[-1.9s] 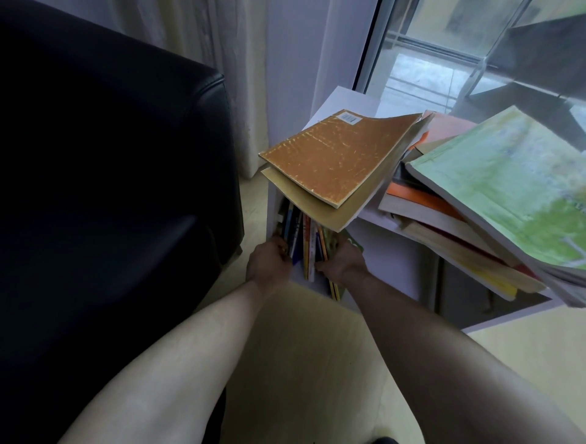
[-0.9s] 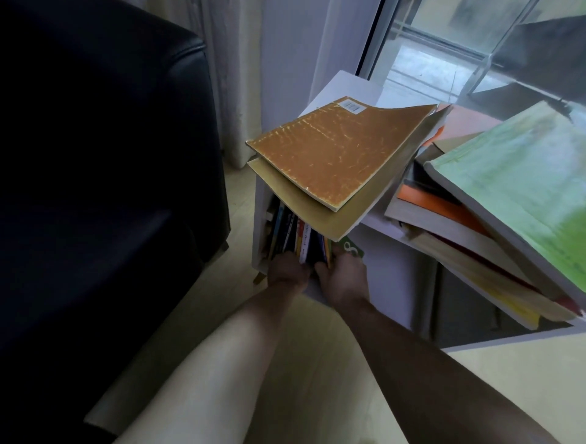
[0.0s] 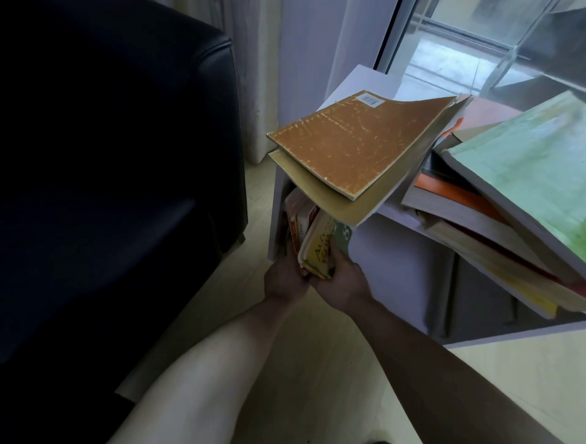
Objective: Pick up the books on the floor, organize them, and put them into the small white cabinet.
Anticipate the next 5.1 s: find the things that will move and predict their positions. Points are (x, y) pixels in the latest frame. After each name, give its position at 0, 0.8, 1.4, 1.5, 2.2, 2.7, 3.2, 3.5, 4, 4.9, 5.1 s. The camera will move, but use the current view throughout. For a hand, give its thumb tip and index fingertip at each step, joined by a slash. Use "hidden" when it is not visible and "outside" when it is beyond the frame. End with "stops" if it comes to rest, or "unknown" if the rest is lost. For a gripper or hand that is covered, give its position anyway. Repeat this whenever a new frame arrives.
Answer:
bunch of thin colourful books: (313, 238) (319, 238) (318, 242) (321, 243) (322, 243) (326, 240) (329, 245) (324, 243) (336, 261) (356, 254) (342, 244)
bunch of thin dark-spined books: (294, 217) (294, 217) (294, 217) (294, 217) (294, 217) (294, 217) (294, 217) (294, 217) (297, 224) (307, 229) (297, 229)
left hand: (315, 265)/(291, 234) (305, 279)/(290, 239) (316, 268)/(306, 239) (315, 261)/(307, 237) (322, 250)/(319, 240) (308, 260)/(311, 258) (318, 256)/(319, 260) (314, 262)/(313, 257) (316, 252)/(313, 244) (317, 239)/(310, 248) (299, 249)/(291, 250)
right hand: (305, 273)/(332, 232) (327, 259)/(332, 243) (317, 257)/(327, 233) (324, 257)/(330, 244) (321, 252)/(328, 228) (328, 254)/(329, 238) (333, 258)/(329, 247) (297, 244)/(328, 220) (329, 227)/(335, 238) (344, 234)/(357, 243) (327, 240)/(340, 232)

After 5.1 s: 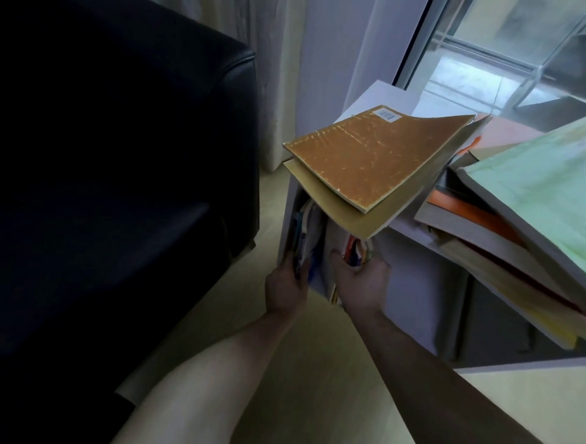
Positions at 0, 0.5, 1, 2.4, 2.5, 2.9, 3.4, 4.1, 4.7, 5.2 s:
bunch of thin colourful books: (351, 256) (337, 251) (332, 252) (338, 280) stops
bunch of thin dark-spined books: (307, 238) (305, 241) (302, 246) (311, 286) stops
green English textbook: (545, 188) (545, 188) (545, 188) (545, 188) (556, 206) outside outside outside outside outside
left hand: (308, 258)/(299, 259) (308, 274)/(303, 258) (285, 287)/(289, 273) outside/(571, 148) outside/(528, 127) outside outside unknown
right hand: (335, 250)/(350, 243) (319, 257)/(345, 231) (310, 264)/(347, 230) outside outside outside outside outside outside unknown

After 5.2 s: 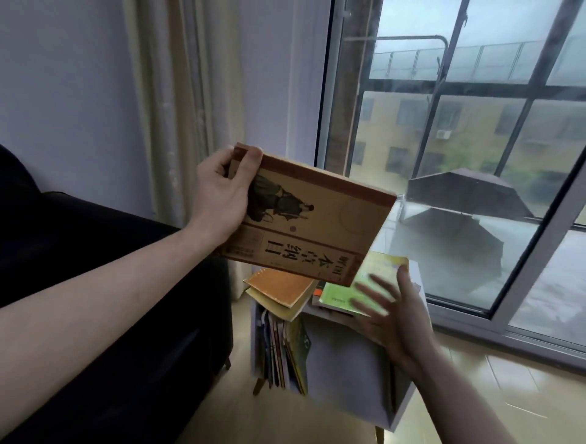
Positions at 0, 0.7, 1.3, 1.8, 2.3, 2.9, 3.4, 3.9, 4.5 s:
thick tan book with maroon spine: (307, 220) (360, 274) (384, 285) (375, 260) (358, 286) (357, 288) (317, 261) (266, 237) (283, 252)
pair of thin brown books: (280, 290) (290, 281) (292, 262) (268, 232) (285, 293) (316, 313) (269, 283) (223, 228) (257, 207)
left hand: (255, 147)/(260, 165) (281, 282)/(279, 265) (258, 268)/(263, 269) (233, 208)/(242, 214) (278, 237)/(284, 242) (304, 214)/(315, 234) (290, 247)/(278, 236) (248, 231)/(233, 212) (269, 243)/(260, 228)
right hand: (399, 266)/(367, 279) (403, 292)/(389, 280) (421, 304)/(412, 288) (422, 283)/(404, 268) (421, 273)/(389, 273) (409, 286)/(380, 285) (357, 262)/(363, 260) (297, 257)/(318, 231) (284, 252)/(299, 241)

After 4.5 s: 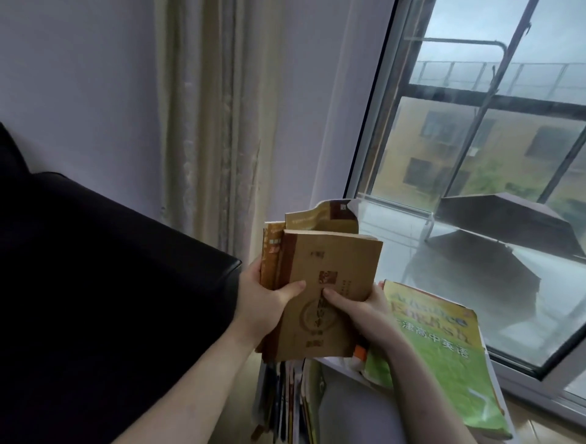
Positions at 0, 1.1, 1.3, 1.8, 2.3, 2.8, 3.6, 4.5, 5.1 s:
bunch of thin dark-spined books: (276, 399) (276, 399) (276, 399) (276, 399) (276, 399) (276, 399) (276, 399) (278, 376) (279, 379)
thick tan book with maroon spine: (320, 295) (327, 294) (327, 295) (325, 297) (310, 324) outside outside (324, 398) (323, 401)
pair of thin brown books: (293, 229) (312, 236) (312, 234) (323, 235) (308, 246) (263, 418) outside (310, 396) (310, 397)
left hand: (303, 279)/(293, 256) (322, 290)/(297, 260) (316, 287)/(294, 251) (308, 273)/(301, 233) (295, 294)/(300, 254) outside (386, 432)/outside (284, 425)/(279, 430) (285, 425)/(278, 427)
right hand: (321, 293)/(338, 275) (331, 281)/(361, 260) (330, 287)/(347, 272) (332, 286)/(352, 270) (327, 301)/(337, 285) outside/(299, 431) outside (319, 441)/(318, 429) outside/(327, 417)

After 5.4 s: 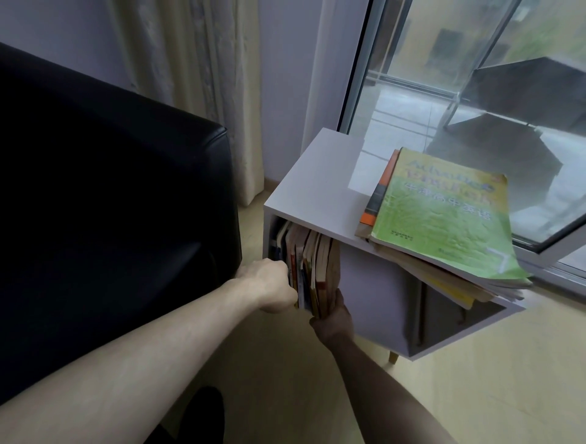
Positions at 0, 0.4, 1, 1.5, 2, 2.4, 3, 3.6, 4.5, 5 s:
bunch of thin colourful books: (300, 261) (336, 304) stops
bunch of thin dark-spined books: (279, 249) (294, 260) stops
green English textbook: (446, 215) (446, 215) (446, 215) (448, 214) (341, 173) (309, 193) (310, 194) (304, 193) stops
thick tan book with maroon spine: (327, 273) (354, 308) stops
pair of thin brown books: (314, 270) (322, 292) stops
orange book with black band: (377, 195) (377, 195) (377, 195) (377, 195) (377, 195) (444, 202) (469, 199) (524, 220) (550, 230) (561, 239)
plain orange book: hidden hidden hidden hidden outside outside outside outside outside (549, 206)
dark red book: hidden hidden hidden hidden outside outside outside outside (538, 274) (540, 274)
left hand: (288, 288)/(283, 291) (293, 275)/(295, 277) (346, 245)/(352, 220) (404, 218)/(372, 213) (279, 165)/(283, 180) (256, 194)/(259, 206) (275, 209)/(255, 187) (421, 246)/(392, 237) (417, 257)/(388, 221) (438, 237)/(407, 234)
right hand: (312, 321)/(337, 289) (325, 335)/(343, 286) (538, 274)/(561, 248) (506, 280)/(529, 251) (502, 257)/(529, 245) (453, 252)/(477, 229) (503, 236)/(493, 233) (546, 263)/(534, 262) (563, 259)/(563, 262) (571, 265)/(557, 266)

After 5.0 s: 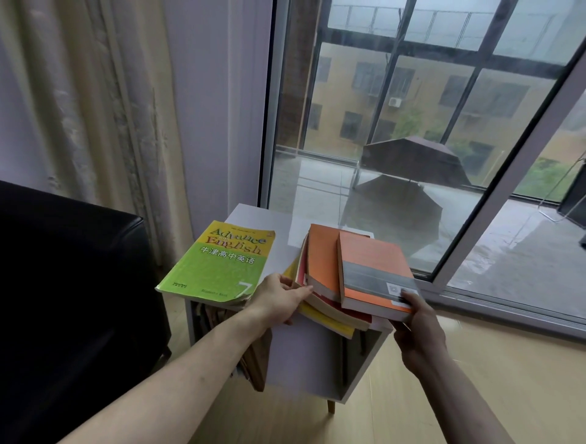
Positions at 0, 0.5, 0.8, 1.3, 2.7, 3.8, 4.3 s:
orange book with black band: (377, 275) (384, 275) (382, 276) (385, 275) (383, 258) (220, 262) (203, 258)
dark red book: (328, 302) (325, 309) (327, 317) stops
orange and yellow English textbook: (320, 318) (320, 318) (291, 279) (296, 281) (275, 274) (272, 281) (269, 282)
left hand: (314, 284)/(297, 286) (288, 308)/(297, 297) (284, 290)/(285, 284) (297, 288)/(284, 299) (301, 294)/(304, 289) (196, 249)/(219, 261) (171, 257)/(182, 261)
right hand: (398, 290)/(396, 293) (396, 291)/(400, 288) (389, 293)/(393, 291) (390, 295)/(399, 292) (407, 259)/(403, 261) (204, 291)/(185, 269) (292, 303)/(304, 326)

